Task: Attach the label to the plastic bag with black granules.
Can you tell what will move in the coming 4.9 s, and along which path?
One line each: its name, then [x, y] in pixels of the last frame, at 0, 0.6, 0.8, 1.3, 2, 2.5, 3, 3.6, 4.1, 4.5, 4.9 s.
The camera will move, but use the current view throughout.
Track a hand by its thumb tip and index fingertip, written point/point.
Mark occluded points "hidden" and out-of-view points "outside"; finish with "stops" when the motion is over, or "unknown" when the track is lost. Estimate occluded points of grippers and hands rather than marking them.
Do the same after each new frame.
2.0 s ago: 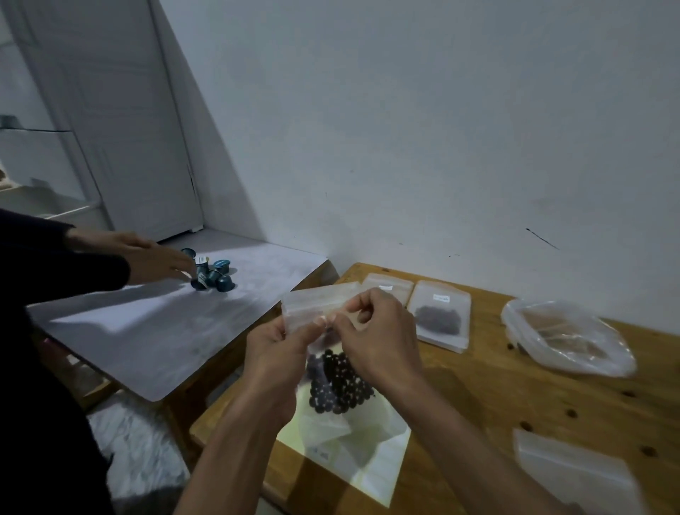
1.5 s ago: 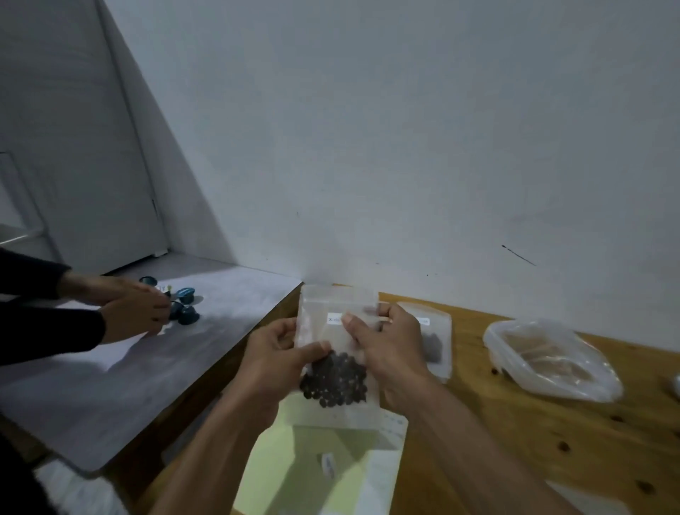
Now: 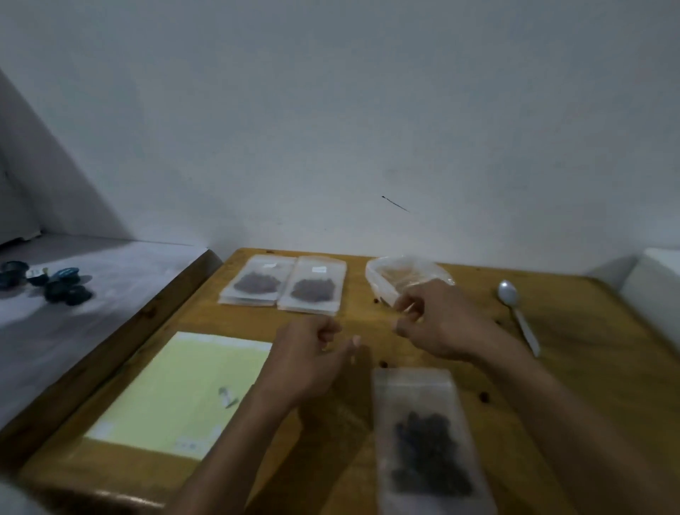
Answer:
frosted pouch of black granules: [427, 446] [429, 438] [410, 414] [309, 345] [114, 373] [130, 372] [208, 359] [238, 312] [251, 273] [257, 278] [259, 275]
small white label: [226, 397] [226, 397] [226, 397] [226, 397] [226, 397] [209, 366] [201, 314] [237, 278] [258, 246] [264, 259] [266, 260]
left hand: [360, 334]/[341, 322] [398, 373]/[388, 354] [390, 337]/[375, 327] [291, 295]/[303, 299] [56, 314]/[95, 323] [80, 320]/[117, 330] [181, 303]/[211, 309] [236, 298]/[221, 283] [255, 263]/[241, 251] [256, 262]/[241, 256] [271, 259]/[258, 256]
right hand: [389, 322]/[393, 304] [436, 369]/[432, 358] [418, 338]/[425, 324] [322, 284]/[327, 273] [222, 376]/[213, 365] [207, 354]/[210, 357] [208, 306]/[212, 310] [243, 269]/[277, 248] [259, 268]/[268, 247] [261, 267]/[272, 261] [295, 271]/[296, 263]

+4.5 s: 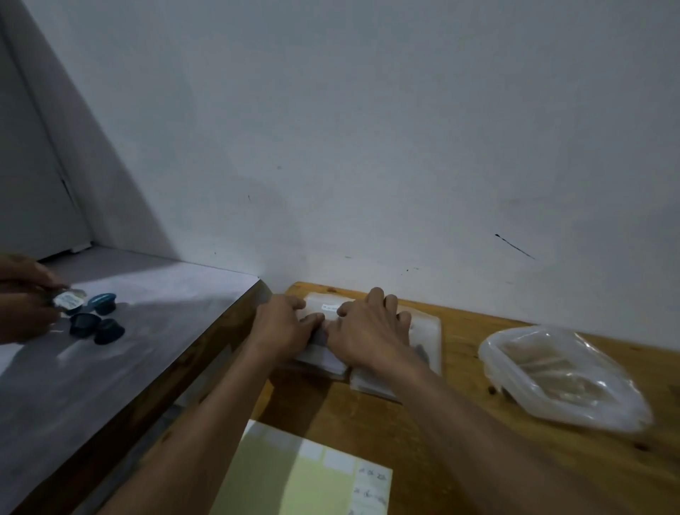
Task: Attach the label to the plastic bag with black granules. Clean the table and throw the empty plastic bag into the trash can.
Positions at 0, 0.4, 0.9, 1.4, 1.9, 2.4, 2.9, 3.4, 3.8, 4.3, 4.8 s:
left hand: [321, 312]/[301, 299] [350, 319]/[329, 309] [508, 456]/[489, 417] [508, 469]/[497, 440] [505, 475]/[496, 462] [501, 472]/[491, 465] [500, 472]/[490, 455] [499, 473]/[484, 449] [500, 473]/[485, 445] [499, 475]/[482, 438] [560, 496]/[531, 464]
right hand: [330, 322]/[341, 310] [386, 344]/[384, 328] [528, 380]/[503, 356] [504, 387]/[500, 386] [630, 499]/outside [593, 495]/[582, 487] [588, 500]/[550, 504] outside [623, 507]/[605, 499] outside outside

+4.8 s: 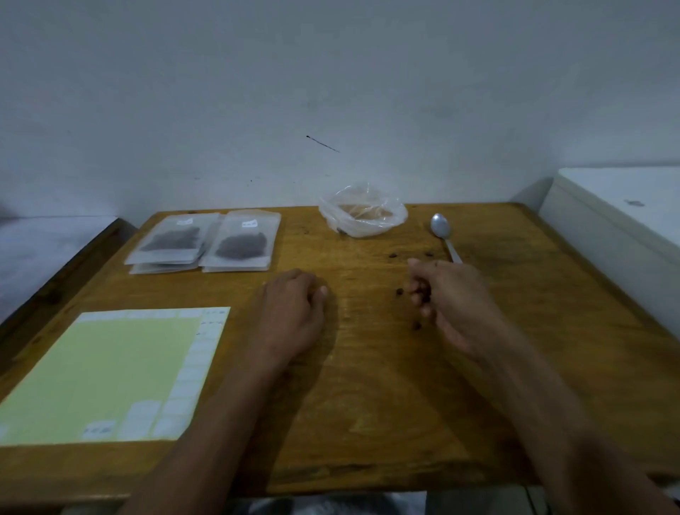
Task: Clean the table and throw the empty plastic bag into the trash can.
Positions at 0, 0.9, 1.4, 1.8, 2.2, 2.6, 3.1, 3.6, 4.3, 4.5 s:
loose black granules: [423, 294] [425, 286] [427, 281] hidden hidden hidden [460, 252] [452, 260] [439, 272] [447, 273]
left hand: [325, 284]/[319, 277] [365, 279]/[353, 271] [364, 279]/[353, 270] [365, 279]/[353, 270] [364, 279]/[352, 266] [365, 280]/[352, 265] [365, 280]/[353, 265] [365, 281]/[354, 266] [365, 282]/[353, 272] [365, 284]/[353, 274]
right hand: [410, 267]/[403, 280] [415, 261]/[409, 272] [407, 261]/[408, 270] [388, 247]/[388, 257] [384, 251]/[396, 266] [385, 257]/[397, 269] [449, 233]/[441, 233] [431, 243]/[432, 247] [432, 250]/[426, 249] [440, 251]/[432, 254]

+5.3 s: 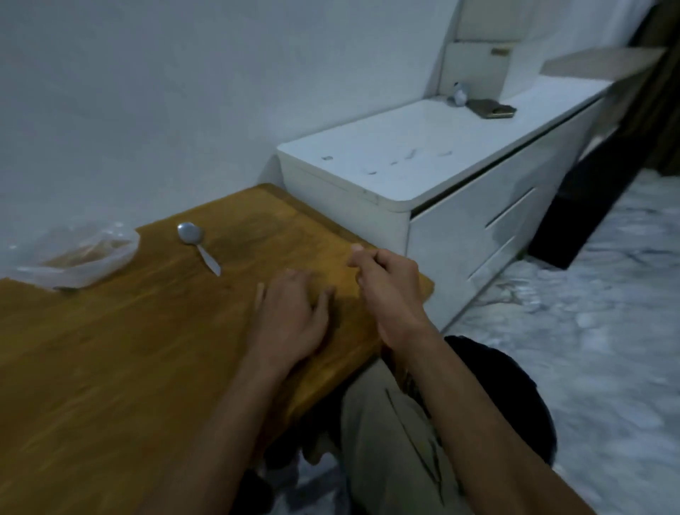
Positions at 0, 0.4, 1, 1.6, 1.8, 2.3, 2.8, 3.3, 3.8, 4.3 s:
empty clear plastic bag: [74, 256] [74, 256] [74, 256] [74, 256] [74, 256] [74, 256] [78, 257] [153, 239] [508, 258] [510, 381]
left hand: [334, 282]/[323, 277] [439, 269]/[424, 260] [432, 273]/[422, 257] [362, 286]/[352, 262] [293, 305]/[286, 280] [83, 316]/[42, 295] [86, 276]/[25, 240] [136, 248]/[111, 243] [479, 258]/[464, 240] [492, 393]/[490, 371]
right hand: [361, 244]/[353, 266] [488, 305]/[485, 322] [469, 334]/[498, 334] [413, 252]/[438, 230] [317, 270]/[332, 244] [126, 299]/[140, 259] [97, 276]/[103, 220] [161, 243]/[181, 221] [532, 257]/[535, 242] [538, 397]/[531, 380]

